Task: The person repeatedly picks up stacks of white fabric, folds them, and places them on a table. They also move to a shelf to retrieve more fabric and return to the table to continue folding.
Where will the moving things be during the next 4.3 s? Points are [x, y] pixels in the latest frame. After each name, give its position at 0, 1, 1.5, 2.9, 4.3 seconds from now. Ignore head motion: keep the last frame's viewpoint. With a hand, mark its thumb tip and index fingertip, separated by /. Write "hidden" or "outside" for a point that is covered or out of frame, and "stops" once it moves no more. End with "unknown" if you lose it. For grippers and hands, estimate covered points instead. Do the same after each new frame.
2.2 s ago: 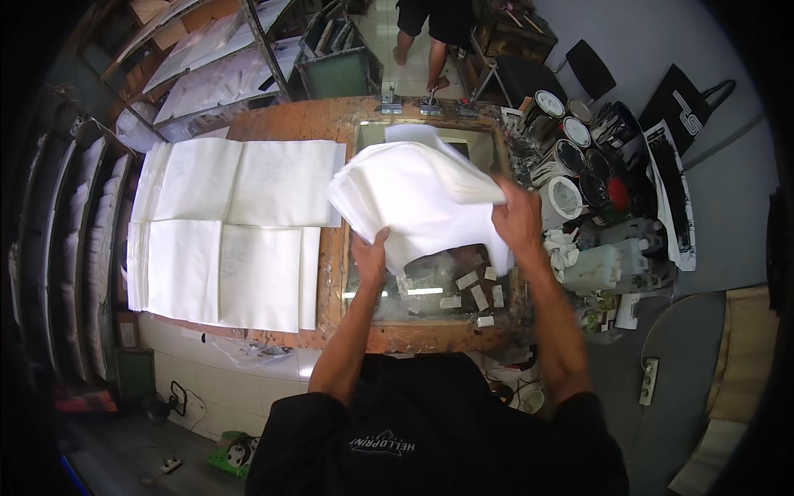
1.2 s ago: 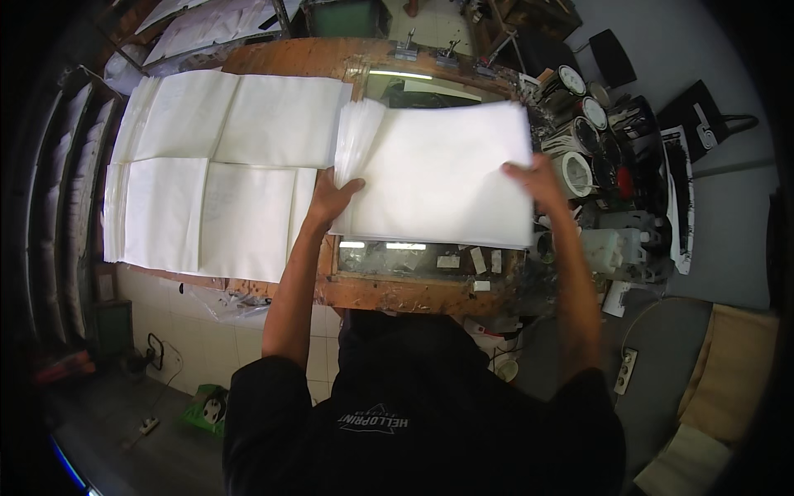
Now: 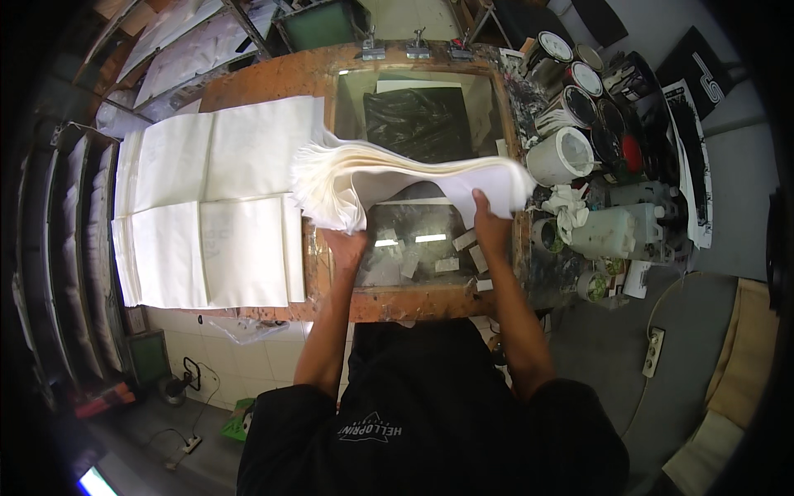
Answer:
thick stack of white fabric: [409, 176] [409, 157] [399, 167] [397, 177] [402, 189]
left hand: [364, 215]/[334, 195] [348, 200]/[296, 183] [356, 213]/[319, 198] [362, 223]/[315, 203] [458, 197]/[450, 170]
right hand: [474, 189]/[490, 181] [484, 183]/[490, 175] [473, 200]/[482, 189] [469, 196]/[481, 185] [461, 203]/[466, 198]

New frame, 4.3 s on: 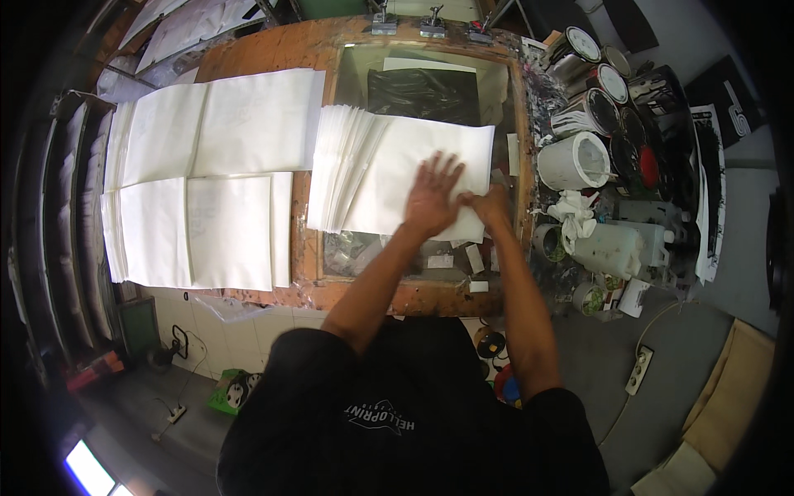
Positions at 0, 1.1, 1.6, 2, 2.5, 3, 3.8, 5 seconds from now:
thick stack of white fabric: [403, 174] [391, 177] [402, 170] [403, 169] [401, 168] [398, 147] [318, 263] [190, 322]
left hand: [461, 190]/[456, 160] [376, 166]/[382, 137] [356, 189]/[302, 169] [358, 188]/[313, 169] [359, 184]/[313, 163] [347, 180]/[297, 174] [266, 348]/[248, 343] [170, 363]/[171, 372]
right hand: [464, 195]/[470, 189] [452, 198]/[457, 191] [457, 187]/[466, 183] [459, 177]/[469, 176] [459, 177]/[466, 173] [476, 193]/[480, 184] [337, 305]/[344, 280] [153, 321]/[155, 315]

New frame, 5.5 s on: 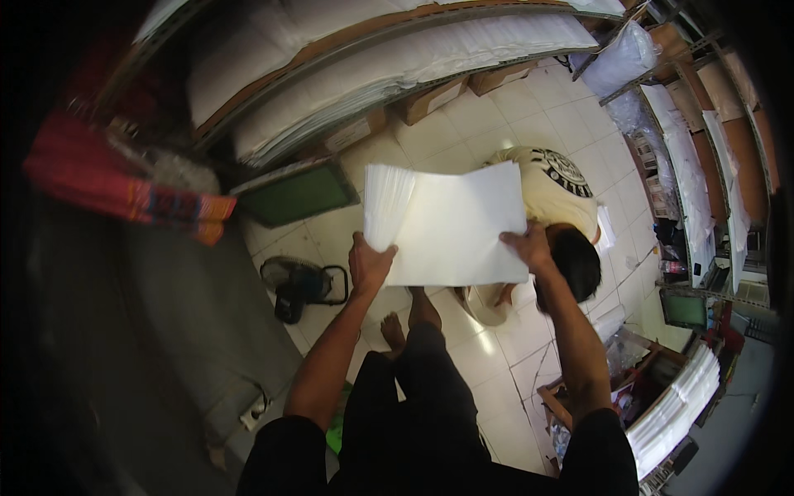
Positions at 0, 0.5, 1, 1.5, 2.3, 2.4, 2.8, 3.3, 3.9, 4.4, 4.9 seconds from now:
thick stack of white fabric: [447, 227] [417, 84] [403, 93] [395, 102] [315, 108] stops
thin stack of white fabric: [230, 72] [230, 72] [230, 72] [230, 72] [230, 72] [230, 72] [241, 81] [250, 82] [237, 93] [249, 131] [441, 270]
left hand: [393, 250]/[364, 239] [380, 89]/[350, 92] [327, 79]/[319, 80] [341, 88]/[328, 84] [301, 110]/[282, 102] [241, 114]/[216, 115] [223, 109]/[188, 135] [225, 102]/[194, 113] [214, 133]/[208, 132] [234, 178]/[226, 163] [423, 281]/[422, 243]
right hand: [503, 236]/[508, 228] [459, 68]/[462, 67] [421, 44]/[423, 31] [405, 52]/[407, 42] [418, 128]/[423, 123] [426, 178]/[430, 174] [441, 276]/[446, 269] [417, 291]/[419, 288] [398, 253]/[405, 247] [259, 141]/[272, 136] [438, 277]/[438, 273]

